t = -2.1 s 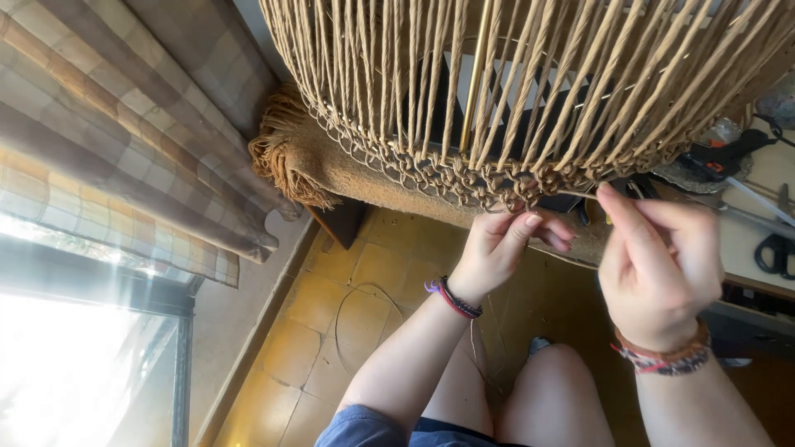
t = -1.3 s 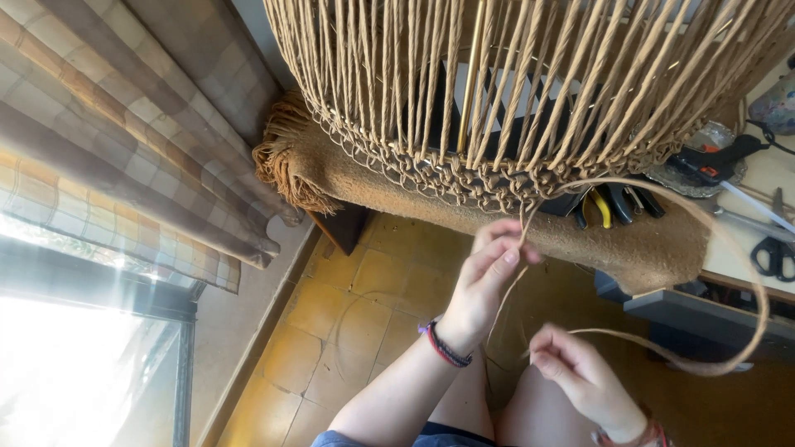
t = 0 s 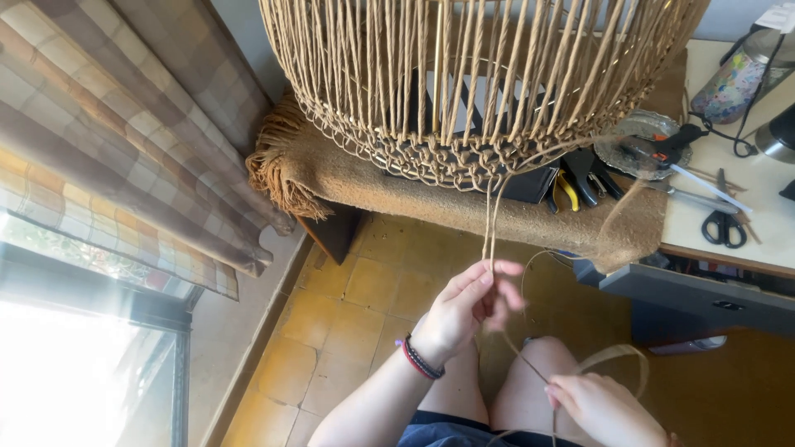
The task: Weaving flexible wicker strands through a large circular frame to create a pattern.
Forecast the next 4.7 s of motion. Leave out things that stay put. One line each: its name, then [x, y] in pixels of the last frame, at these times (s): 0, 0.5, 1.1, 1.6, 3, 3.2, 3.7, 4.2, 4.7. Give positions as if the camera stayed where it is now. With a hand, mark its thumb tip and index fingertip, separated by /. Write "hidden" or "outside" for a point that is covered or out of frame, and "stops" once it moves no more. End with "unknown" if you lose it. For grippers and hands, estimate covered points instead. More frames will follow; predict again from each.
long tan wicker strand: [522, 354] [534, 285] [573, 286] [610, 327] [526, 316] [543, 281] [549, 299] [546, 299] [507, 330]
left hand: [490, 273]/[519, 270] [524, 336]/[532, 359] [516, 318]/[540, 321] [496, 300]/[519, 316] [507, 292]/[521, 304] [527, 306]/[541, 321] [511, 307]/[517, 327] [518, 317]/[514, 320] [493, 273]/[512, 266]
right hand: [552, 391]/[562, 411] [558, 356]/[541, 349] [537, 393]/[544, 414] [533, 387]/[550, 403] [562, 359]/[580, 315] [523, 324]/[518, 308] [545, 321]/[540, 317] [584, 328]/[583, 317] [528, 366]/[547, 379]

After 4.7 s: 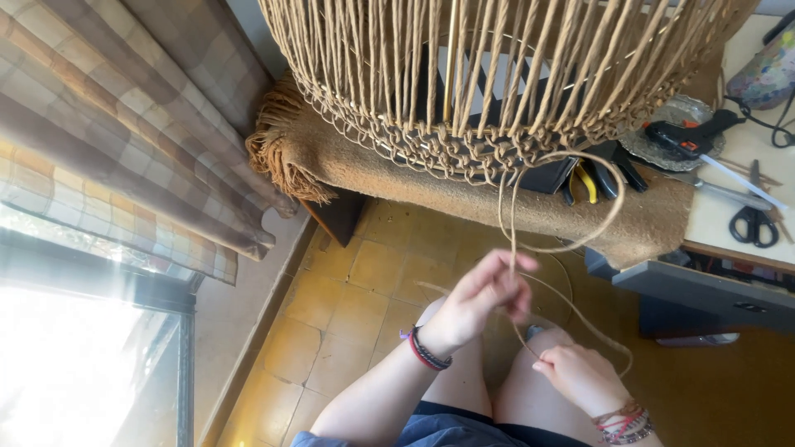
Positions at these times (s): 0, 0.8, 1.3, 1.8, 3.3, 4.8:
long tan wicker strand: [519, 333] [522, 210] [508, 194] [513, 200] [504, 260] [487, 224]
large round woven wicker frame: [494, 75] [494, 75] [494, 75] [494, 75] [455, 66] [452, 48]
left hand: [510, 277]/[530, 270] [487, 225]/[486, 233] [495, 222]/[504, 202] [518, 235]/[521, 202] [385, 147]/[365, 113] [443, 227]/[471, 226]
right hand: [537, 365]/[557, 380] [551, 212]/[545, 219] [529, 206]/[526, 200] [541, 184]/[544, 184] [574, 221]/[578, 204] [470, 337]/[476, 353]

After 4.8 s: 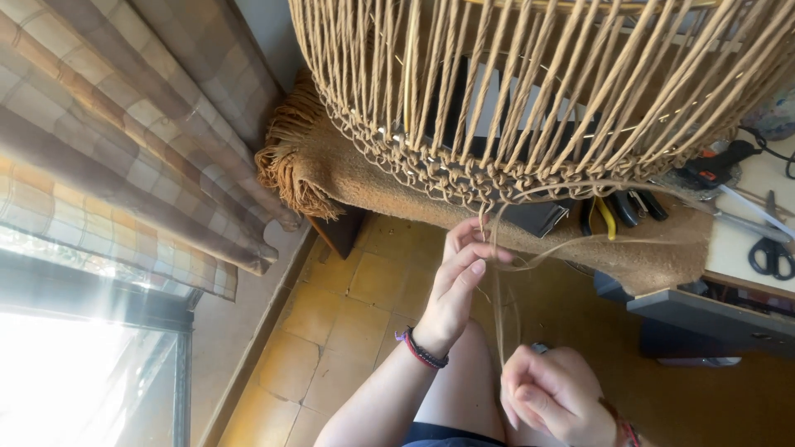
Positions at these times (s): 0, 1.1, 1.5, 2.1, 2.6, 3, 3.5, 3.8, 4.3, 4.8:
long tan wicker strand: [528, 263] [606, 377] [632, 368] [586, 334] [553, 331] [522, 326] [500, 313] [586, 355] [502, 290] [528, 254]
left hand: [480, 264]/[507, 262] [498, 328]/[513, 349] [490, 337]/[509, 363] [519, 364]/[540, 357] [472, 293]/[499, 289] [499, 357]/[527, 327] [448, 370]/[451, 379] [477, 315]/[501, 306] [497, 347]/[493, 333] [489, 247]/[501, 262]
right hand: [516, 387]/[515, 399] [527, 389]/[529, 418] [528, 391]/[508, 388] [536, 373]/[523, 397] [536, 430]/[543, 446] [531, 362]/[521, 391] [511, 336]/[481, 334] [498, 353]/[493, 377] [514, 334]/[499, 324] [515, 340]/[519, 338]

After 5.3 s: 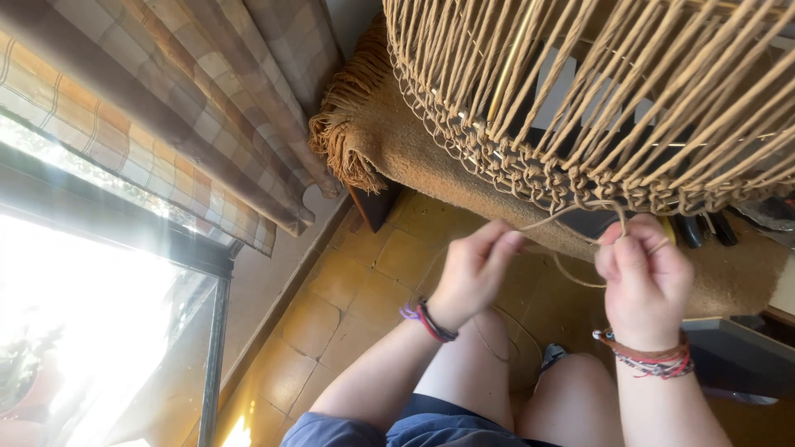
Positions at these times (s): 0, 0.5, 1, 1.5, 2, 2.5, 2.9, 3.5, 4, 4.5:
long tan wicker strand: [571, 209] [561, 226] [558, 242] [563, 231] [583, 236] [566, 285] [580, 295] [562, 264] [599, 317] [594, 311]
left hand: [519, 236]/[522, 250] [543, 200]/[542, 209] [541, 199]/[536, 212] [543, 243]/[550, 226] [564, 259]/[577, 237] [568, 219]/[595, 238] [590, 224]/[605, 241] [569, 243]/[553, 232] [591, 380]/[581, 373] [572, 383]/[556, 399]
right hand: [620, 239]/[606, 243] [572, 236]/[571, 230] [587, 218]/[581, 225] [590, 215]/[584, 215] [588, 206]/[591, 209] [662, 254]/[635, 232] [702, 221]/[679, 213] [582, 248]/[601, 240] [609, 343]/[581, 337] [614, 350]/[574, 333]

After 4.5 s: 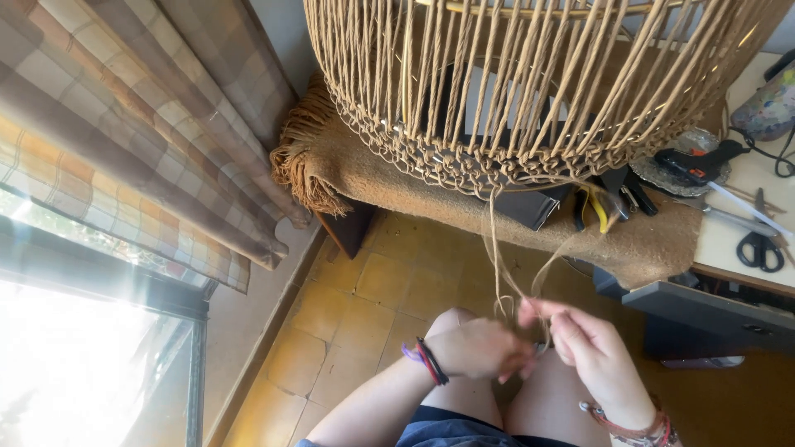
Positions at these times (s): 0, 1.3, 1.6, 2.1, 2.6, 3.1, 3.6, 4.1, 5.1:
long tan wicker strand: [537, 288] [530, 294] [499, 349] [538, 328] [520, 322] [510, 283] [498, 257] [516, 240] [533, 215]
left hand: [529, 359]/[520, 377] [498, 376]/[511, 380] [487, 278]/[517, 288] [487, 290]/[495, 323] [493, 364]/[491, 374] [501, 366]/[475, 376] [487, 226]/[499, 234] [462, 228]/[461, 243] [490, 202]/[505, 214]
right hand: [554, 317]/[521, 310] [541, 331]/[513, 315] [524, 382]/[540, 398] [514, 356]/[498, 359] [519, 336]/[494, 318] [523, 305]/[493, 295] [535, 287]/[521, 267] [576, 219]/[563, 229] [521, 212]/[511, 211]

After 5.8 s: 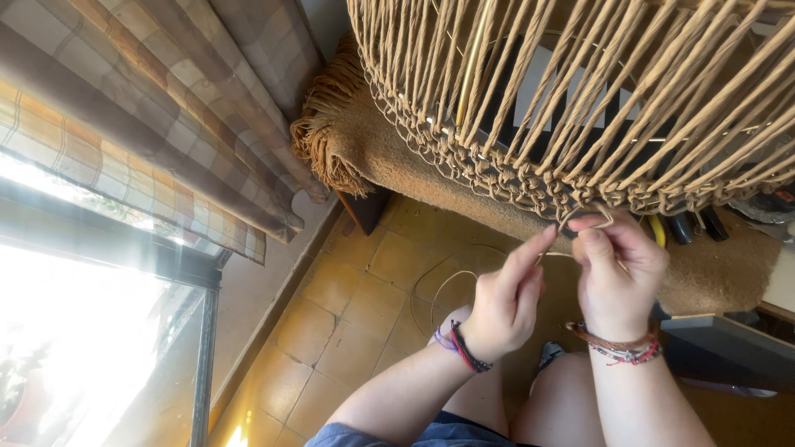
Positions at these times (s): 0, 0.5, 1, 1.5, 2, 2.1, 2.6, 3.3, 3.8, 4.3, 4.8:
long tan wicker strand: [563, 226] [550, 251] [566, 270] [631, 209] [577, 224] [571, 234] [595, 313] [607, 372] [653, 416] [642, 380] [629, 401]
left hand: [533, 269]/[546, 233] [544, 284]/[569, 250] [559, 285]/[570, 244] [588, 224]/[606, 241] [569, 240]/[596, 222] [564, 247]/[554, 243] [588, 382]/[576, 376] [549, 309]/[575, 324] [565, 348]/[577, 381] [552, 411]/[561, 431] [542, 304]/[565, 333]
right hand: [583, 226]/[576, 227] [585, 211]/[586, 220] [637, 251]/[617, 221] [693, 218]/[665, 227] [592, 210]/[599, 213] [562, 263]/[584, 250] [601, 338]/[572, 329] [568, 429]/outside [576, 397]/[552, 398] [589, 390]/[558, 363] [636, 380]/[595, 362]

